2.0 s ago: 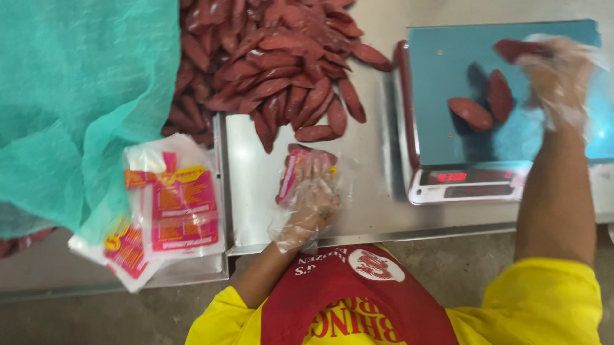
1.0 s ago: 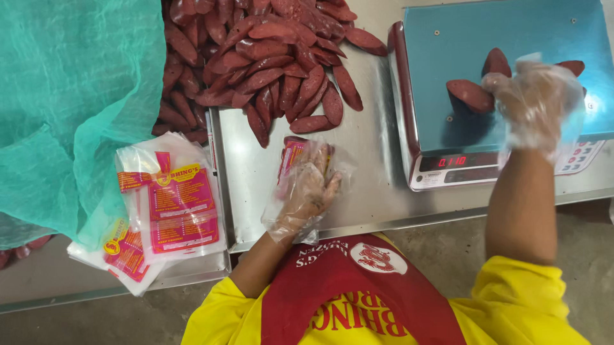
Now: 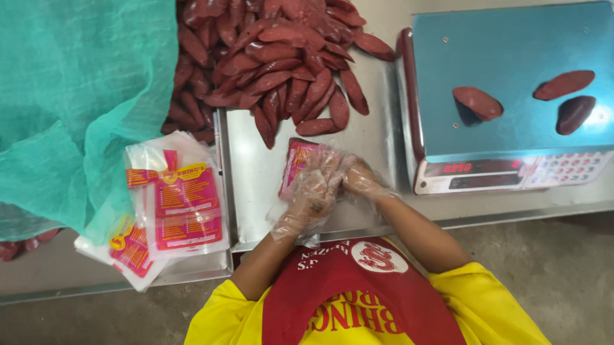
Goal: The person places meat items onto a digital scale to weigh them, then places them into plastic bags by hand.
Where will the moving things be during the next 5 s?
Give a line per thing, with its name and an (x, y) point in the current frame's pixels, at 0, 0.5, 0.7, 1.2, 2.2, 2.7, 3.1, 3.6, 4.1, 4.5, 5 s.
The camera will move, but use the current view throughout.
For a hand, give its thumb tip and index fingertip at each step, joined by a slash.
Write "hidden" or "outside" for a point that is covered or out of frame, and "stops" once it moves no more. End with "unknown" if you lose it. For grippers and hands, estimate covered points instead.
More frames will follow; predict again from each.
pink printed plastic bag with sausage slices: (309, 171) (322, 164) (315, 167) (309, 169) (309, 172) (316, 168) (319, 170) (313, 172) (311, 173) (316, 172) (385, 212)
red sausage slice: (478, 103) (463, 106) (368, 183) hidden hidden hidden hidden hidden hidden hidden hidden
red sausage slice: (564, 84) (564, 84) (564, 84) (564, 84) (354, 178) hidden hidden hidden hidden hidden hidden
left hand: (337, 180)/(343, 156) (344, 186)/(322, 149) (344, 187)/(344, 163) (340, 184)/(336, 153) (343, 184)/(340, 157) (346, 182)/(336, 146) (352, 177)/(344, 149) (343, 181)/(350, 157) (344, 182)/(343, 157) (350, 164)/(352, 139) (382, 181)/(394, 176)
right hand: (341, 174)/(329, 162) (461, 121)/(471, 102) (375, 183)/(378, 169) (363, 178)/(358, 168) (352, 189)/(353, 177) (545, 159)/(552, 128) unknown

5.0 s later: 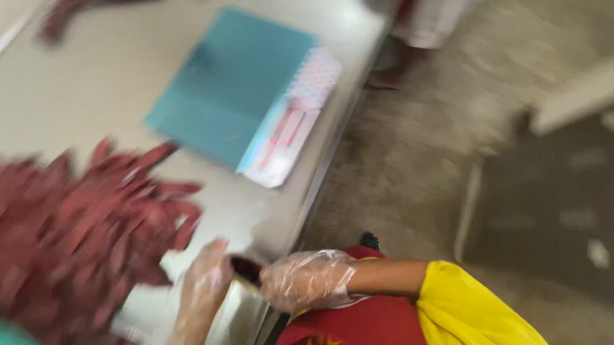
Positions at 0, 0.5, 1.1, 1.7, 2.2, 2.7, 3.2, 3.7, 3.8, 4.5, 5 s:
pink printed plastic bag with sausage slices: (246, 272) (441, 241) hidden hidden hidden hidden hidden hidden hidden hidden hidden
handful of red sausage slices: (110, 287) (110, 287) (110, 287) (110, 287) (90, 290) (65, 253) (171, 62) (175, 99) stops
left hand: (221, 258)/(222, 245) (418, 214)/(423, 206) (381, 238)/(384, 230) (197, 330)/(199, 323) (69, 300)/(59, 298) (79, 270)/(58, 266) (143, 67)/(113, 58) (46, 200)/(47, 195) (17, 233)/(21, 224) outside outside
right hand: (274, 285)/(278, 285) (511, 234)/(507, 233) (605, 219)/(611, 219) (230, 272)/(226, 255) (76, 272)/(87, 238) (59, 274)/(63, 251) (156, 37)/(151, 20) (180, 12)/(187, 3) (178, 40)/(185, 31) outside outside

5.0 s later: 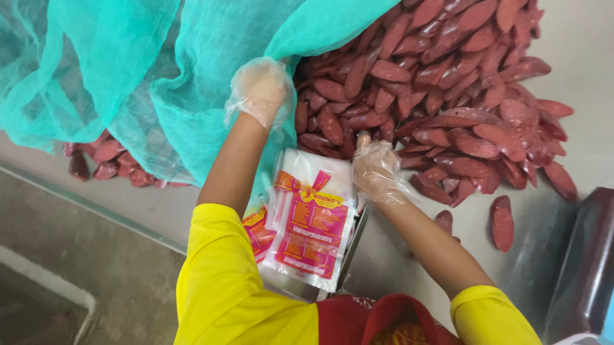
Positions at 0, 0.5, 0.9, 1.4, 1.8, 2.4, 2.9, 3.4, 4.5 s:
green mesh cloth: (178, 77) (220, 83) stops
left hand: (284, 64)/(276, 73) (319, 139)/(329, 128) (329, 147)/(334, 136) (337, 144)/(342, 137) (477, 178)/(480, 152) outside (560, 245)/(561, 237) (430, 276)/(415, 293) (466, 254)/(467, 222)
right hand: (359, 152)/(364, 146) (373, 153)/(385, 146) (329, 163)/(346, 148) (343, 161)/(354, 156) (493, 183)/(497, 184) outside outside outside outside

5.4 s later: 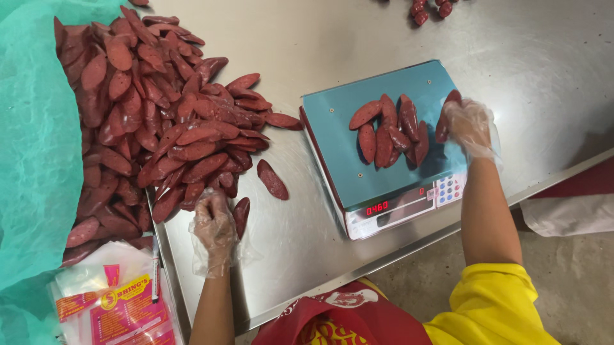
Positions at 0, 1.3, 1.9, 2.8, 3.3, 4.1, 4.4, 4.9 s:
long red sausage slice: (272, 179) (272, 179) (272, 179) (272, 179) (272, 179) (272, 179) (251, 189) (246, 193)
red sausage slice: (448, 115) (338, 135) (233, 194) stops
left hand: (219, 198)/(218, 194) (215, 209)/(209, 199) (197, 211)/(185, 203) (197, 205)/(191, 200) (215, 199)/(221, 206) (195, 207)/(193, 198) (196, 207)/(195, 200) (196, 206)/(197, 202)
right hand: (436, 123)/(442, 118) (339, 150)/(354, 135) (256, 229)/(257, 220) (445, 173)/(454, 166) (409, 143)/(417, 135) (312, 158)/(317, 167) (249, 183)/(260, 167) (257, 208)/(255, 185)

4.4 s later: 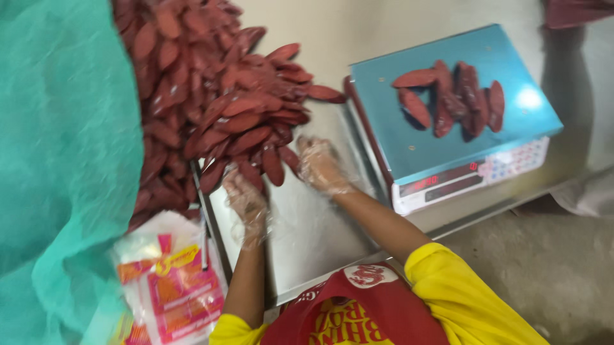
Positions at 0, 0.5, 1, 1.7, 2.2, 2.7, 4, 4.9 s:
pink and yellow plastic bag: hidden hidden hidden hidden hidden (113, 336) (172, 265) (295, 184)
long red sausage slice: (292, 161) (287, 164) (378, 133) (402, 123) stops
left hand: (239, 177)/(238, 169) (239, 176)/(240, 172) (245, 174)/(244, 169) (249, 181)/(246, 175) (274, 274)/(261, 257) (152, 303)/(129, 314) (157, 262)/(154, 259) (269, 189)/(275, 180)
right hand: (290, 155)/(301, 139) (297, 180)/(296, 157) (387, 113)/(388, 111) (500, 153)/(500, 144) (266, 212)/(289, 149) (253, 172)/(260, 120) (288, 207)/(289, 172) (322, 183)/(316, 172)

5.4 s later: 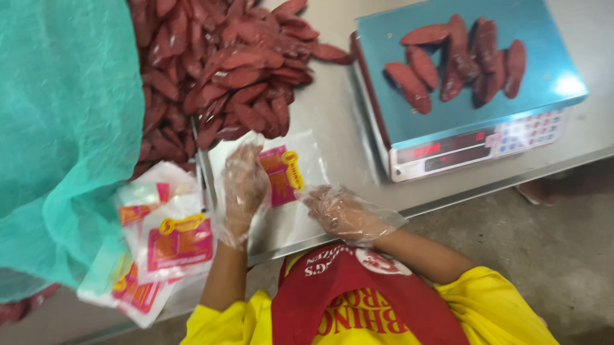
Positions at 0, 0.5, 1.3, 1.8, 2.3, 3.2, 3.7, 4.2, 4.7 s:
pink and yellow plastic bag: (278, 175) (275, 187) (272, 180) (269, 192) (269, 191) (271, 195) (264, 200) (273, 192) (276, 190)
long red sausage slice: (409, 87) (409, 87) (409, 87) (409, 87) (386, 119) hidden hidden hidden hidden
red sausage slice: (515, 68) (515, 68) (367, 147) hidden hidden hidden hidden hidden hidden
left hand: (258, 169)/(262, 151) (311, 182)/(304, 166) (297, 188)/(295, 170) (316, 199)/(301, 175) (296, 190)/(299, 172) (305, 208)/(306, 190) (294, 203)/(293, 185) (303, 189)/(298, 173) (306, 192)/(300, 171)
right hand: (312, 215)/(300, 195) (521, 75)/(520, 70) (376, 154)/(382, 147) (397, 95)/(399, 83) (380, 115)/(388, 109) (288, 200)/(283, 192) (291, 198)/(293, 196) (394, 109)/(400, 112) (433, 65)/(443, 48)

